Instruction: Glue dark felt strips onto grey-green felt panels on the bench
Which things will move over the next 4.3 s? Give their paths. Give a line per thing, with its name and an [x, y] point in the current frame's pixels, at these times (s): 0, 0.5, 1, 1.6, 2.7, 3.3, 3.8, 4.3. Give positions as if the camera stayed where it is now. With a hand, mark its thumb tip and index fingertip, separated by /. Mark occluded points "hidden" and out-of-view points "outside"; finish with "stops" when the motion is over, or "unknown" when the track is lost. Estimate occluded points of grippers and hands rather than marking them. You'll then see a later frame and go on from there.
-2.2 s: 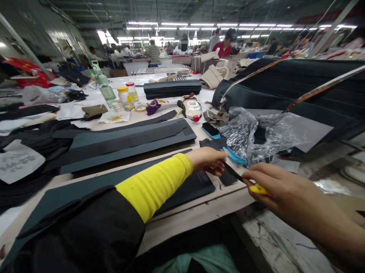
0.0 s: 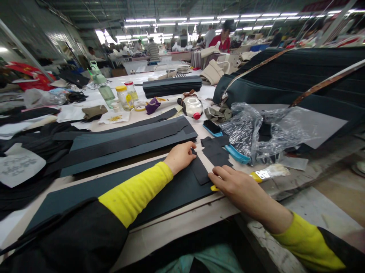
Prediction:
yellow-handled glue brush: [255, 177] [234, 181] [234, 139] [231, 147] [39, 209] outside [97, 168] [189, 124]
left hand: [195, 157]/[197, 149] [211, 184]/[199, 164] [210, 199]/[205, 185] [212, 208]/[205, 189] unknown
right hand: [221, 180]/[212, 178] [225, 175]/[217, 169] [229, 131]/[232, 134] [227, 135]/[231, 139] [23, 197]/[42, 199] outside unknown

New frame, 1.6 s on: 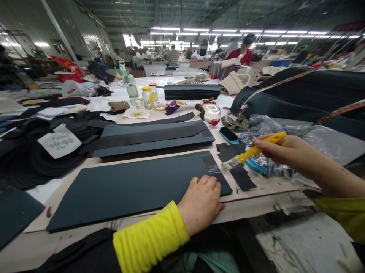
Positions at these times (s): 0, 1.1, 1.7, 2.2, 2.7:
yellow-handled glue brush: [251, 152] [90, 175] [47, 179] [136, 151] [217, 126]
right hand: [250, 141]/[251, 146] [81, 163]/[91, 168] [36, 167]/[53, 170] unknown

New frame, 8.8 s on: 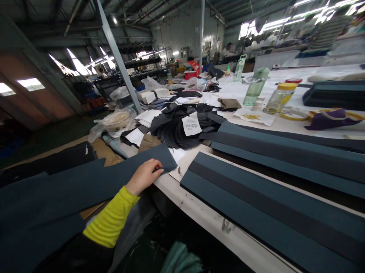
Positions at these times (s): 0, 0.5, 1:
grey-green felt panel: [97, 186] [109, 175] [244, 210]
left hand: [163, 171]/[162, 170] [160, 146]/[157, 146] [243, 239]/[249, 231]

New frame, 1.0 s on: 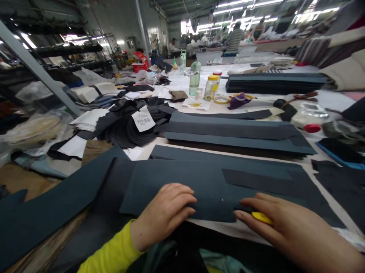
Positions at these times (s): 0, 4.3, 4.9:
yellow-handled glue brush: [262, 218] outside outside
grey-green felt panel: [191, 186] [217, 170] [217, 170]
left hand: [192, 210]/[196, 201] [309, 217]/[305, 200] [304, 205]/[299, 187]
right hand: [243, 211]/[240, 208] outside outside

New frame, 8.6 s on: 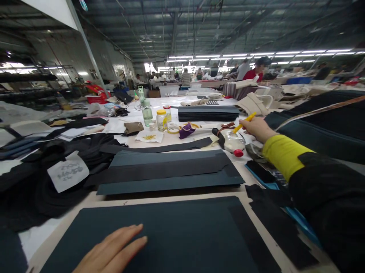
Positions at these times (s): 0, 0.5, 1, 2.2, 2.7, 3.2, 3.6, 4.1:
yellow-handled glue brush: [242, 124] [208, 143] [129, 185] [205, 216] [295, 223] [316, 226] [318, 198] [232, 147]
long dark felt strip: [163, 168] [163, 168] [163, 168] [163, 168] [163, 168] [163, 168] [167, 170] [170, 168]

